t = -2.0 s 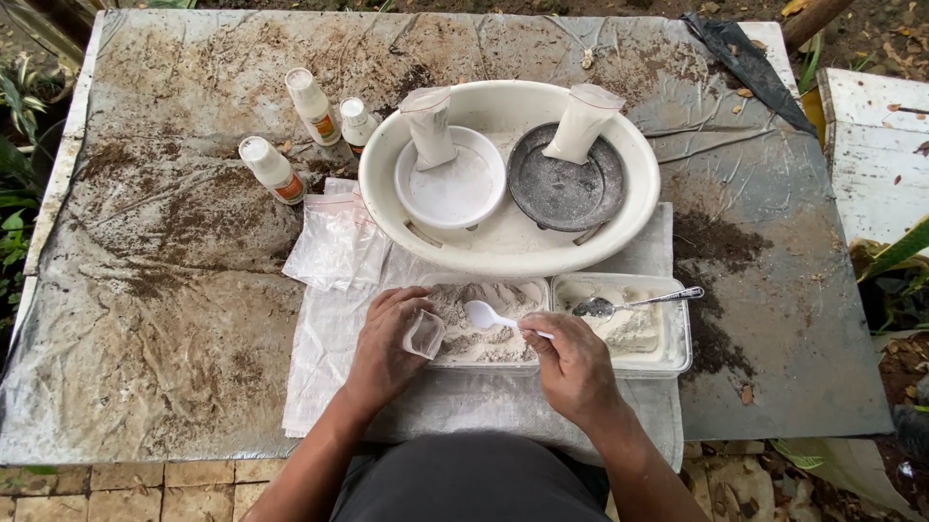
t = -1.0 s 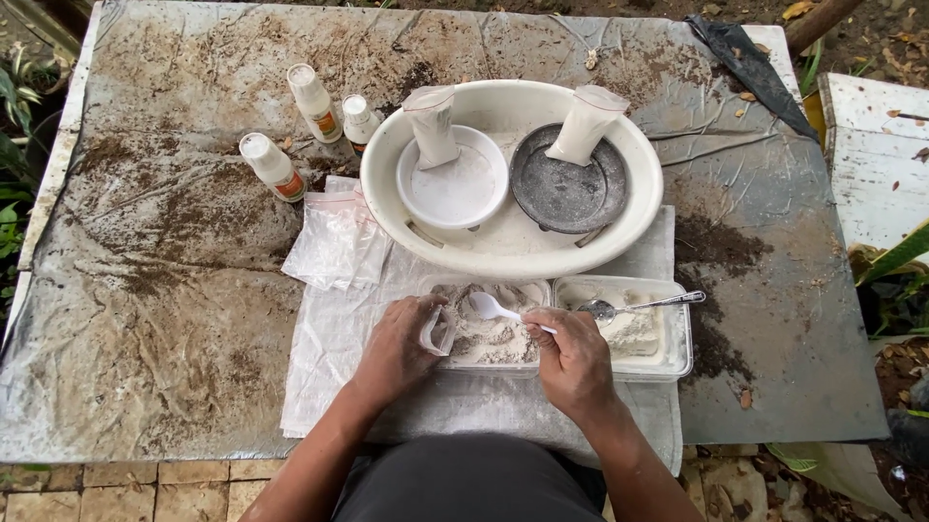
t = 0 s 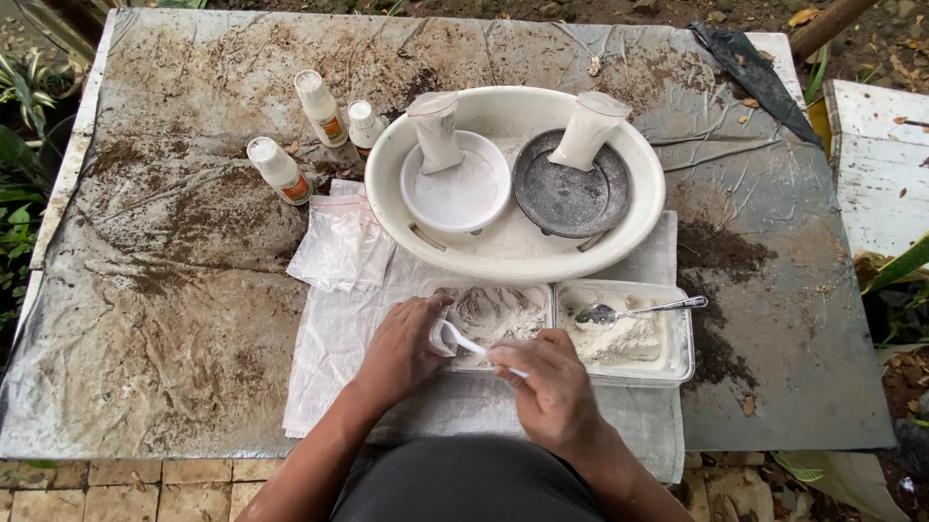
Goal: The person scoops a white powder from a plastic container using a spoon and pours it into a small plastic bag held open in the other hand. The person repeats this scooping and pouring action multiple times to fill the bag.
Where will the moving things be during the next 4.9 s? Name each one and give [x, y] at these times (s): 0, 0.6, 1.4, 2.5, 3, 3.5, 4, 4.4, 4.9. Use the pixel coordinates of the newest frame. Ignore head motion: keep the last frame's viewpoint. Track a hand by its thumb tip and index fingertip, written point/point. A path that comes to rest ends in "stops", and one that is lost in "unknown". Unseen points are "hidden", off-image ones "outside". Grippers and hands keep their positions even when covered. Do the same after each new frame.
white plastic spoon: [473, 347] [524, 320] [517, 324] [524, 314] [491, 338] [521, 315] [519, 324] [520, 323] [518, 313]
right hand: [503, 366]/[494, 356] [553, 335]/[545, 328] [552, 340]/[546, 330] [550, 328]/[547, 319] [521, 357]/[516, 348] [546, 332]/[540, 325] [554, 340]/[548, 330] [551, 342]/[544, 334] [542, 328]/[537, 320]

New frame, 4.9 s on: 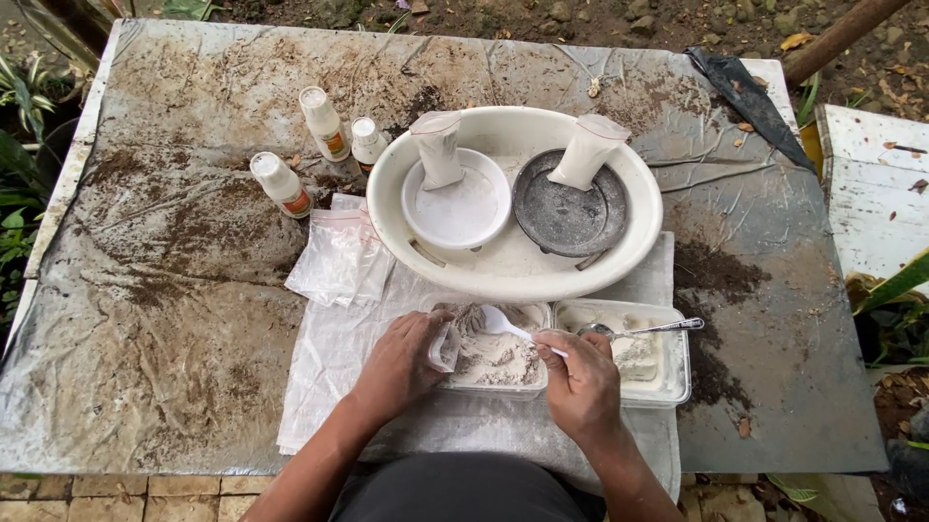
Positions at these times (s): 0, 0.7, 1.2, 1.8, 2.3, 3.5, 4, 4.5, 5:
white plastic spoon: [518, 332] [513, 349] [521, 333] [498, 344] [529, 344] [487, 351] [509, 334] [518, 338] [481, 353]
left hand: [452, 370]/[453, 318] [454, 369]/[452, 317] [454, 364]/[452, 314] [461, 367]/[451, 308] [457, 361]/[445, 313] [450, 356]/[435, 306] [452, 360]/[435, 304] [455, 363]/[439, 305] [457, 361]/[441, 308]
right hand: [541, 348]/[536, 339] [542, 370]/[538, 360] [548, 350]/[538, 344] [531, 354]/[525, 345] [557, 366]/[551, 358] [514, 373]/[508, 366] [529, 348]/[522, 338] [557, 352]/[549, 341] [508, 373]/[500, 366]

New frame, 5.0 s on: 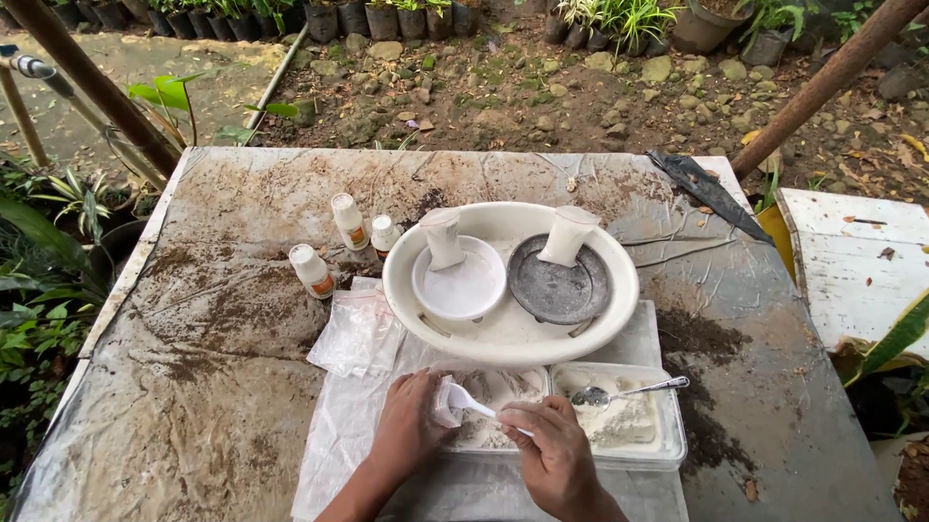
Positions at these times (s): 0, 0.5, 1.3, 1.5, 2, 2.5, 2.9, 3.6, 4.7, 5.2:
white plastic spoon: [482, 409] [518, 397] [489, 408] [497, 405] [507, 394] [516, 401] [511, 402] [523, 397] [531, 398] [537, 402]
small clear plastic bag: [446, 403] [448, 401] [447, 402] [446, 403] [446, 401] [447, 401] [440, 401] [386, 377] [421, 402] [420, 412]
left hand: [463, 427]/[447, 376] [463, 429]/[445, 378] [464, 426]/[445, 379] [461, 430]/[443, 377] [462, 429]/[445, 376] [462, 430]/[443, 380] [459, 418]/[444, 382] [416, 380]/[401, 363] [428, 401]/[420, 379] [433, 407]/[421, 387]
right hand: [507, 427]/[500, 420] [538, 414]/[532, 406] [513, 426]/[508, 414] [521, 425]/[516, 416] [526, 407]/[521, 397] [540, 419]/[535, 408] [540, 424]/[533, 414] [549, 420]/[544, 409] [547, 414]/[549, 405] [546, 424]/[550, 419]

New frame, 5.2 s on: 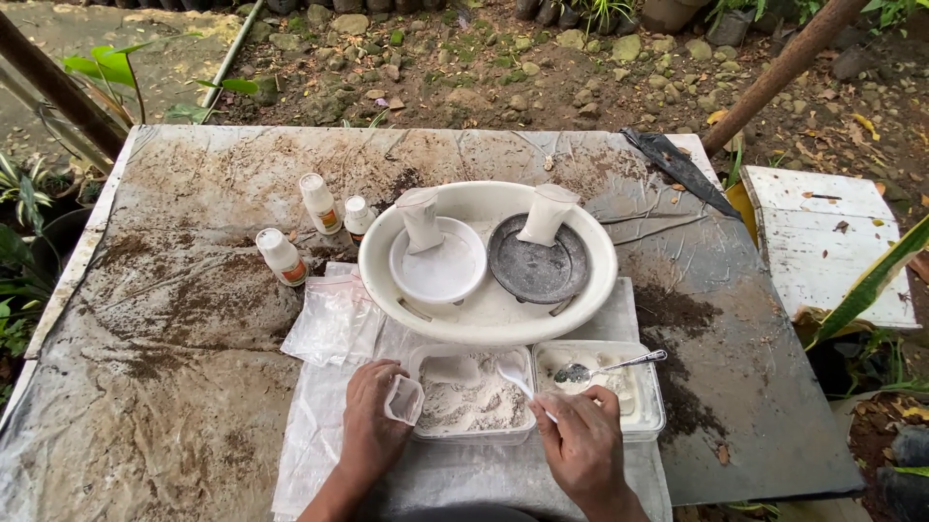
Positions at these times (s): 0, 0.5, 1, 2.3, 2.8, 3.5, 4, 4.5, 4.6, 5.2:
white plastic spoon: [523, 384] [520, 387] [514, 385] [479, 402] [499, 380] [466, 402] [505, 384] [508, 379] [505, 381] [498, 385]
small clear plastic bag: [404, 400] [413, 399] [421, 393] stops
left hand: [416, 394]/[403, 375] [423, 398]/[412, 371] [434, 405]/[425, 375] [445, 408]/[419, 365] [444, 411]/[421, 366] [442, 407]/[422, 367] [441, 413]/[421, 368] [437, 408]/[424, 370] stops
right hand: [532, 405]/[536, 401] [533, 407]/[533, 402] [532, 406]/[528, 397] [504, 425]/[499, 417] [518, 398]/[516, 387] [494, 419]/[489, 410] [527, 402]/[524, 391] [537, 395]/[533, 383] [541, 398]/[535, 386] [525, 407]/[520, 397]

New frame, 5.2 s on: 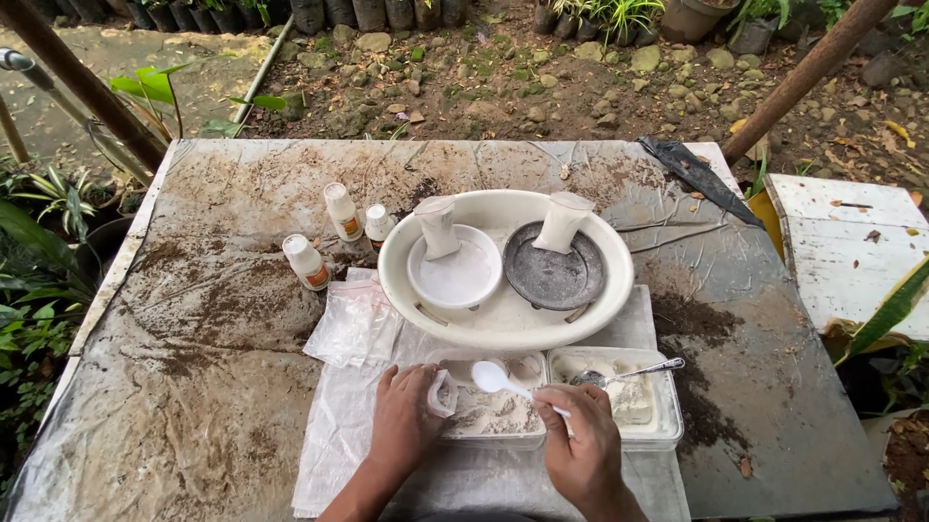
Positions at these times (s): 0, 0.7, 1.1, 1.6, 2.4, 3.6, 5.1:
white plastic spoon: [512, 387] [521, 383] [513, 392] [475, 402] [520, 380] stops
right hand: [539, 409]/[533, 400] [543, 402]/[540, 392] [546, 409]/[540, 398] [502, 425]/[494, 414] [541, 394]/[539, 383] stops

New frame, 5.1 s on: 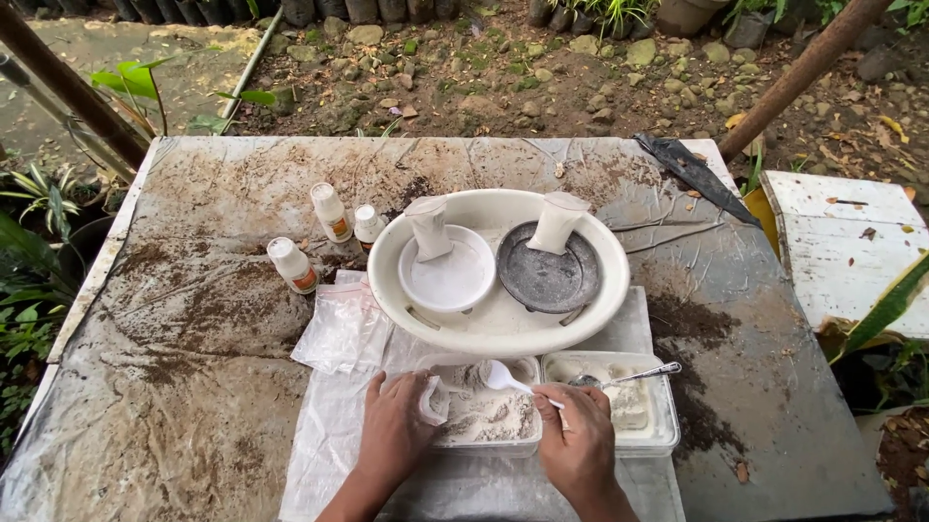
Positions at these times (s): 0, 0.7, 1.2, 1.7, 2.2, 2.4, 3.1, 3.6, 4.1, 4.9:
white plastic spoon: [518, 386] [470, 409] [519, 386] [510, 390] [502, 394] [507, 389] [501, 394] [496, 393] [506, 387] [487, 392]
right hand: [536, 401]/[535, 391] [499, 428]/[492, 418] [537, 401]/[536, 393] [545, 406]/[538, 398] [529, 409]/[523, 402] [526, 403]/[524, 395] [535, 412]/[528, 400] [518, 408]/[514, 399] [527, 403]/[524, 392] [510, 412]/[505, 399]

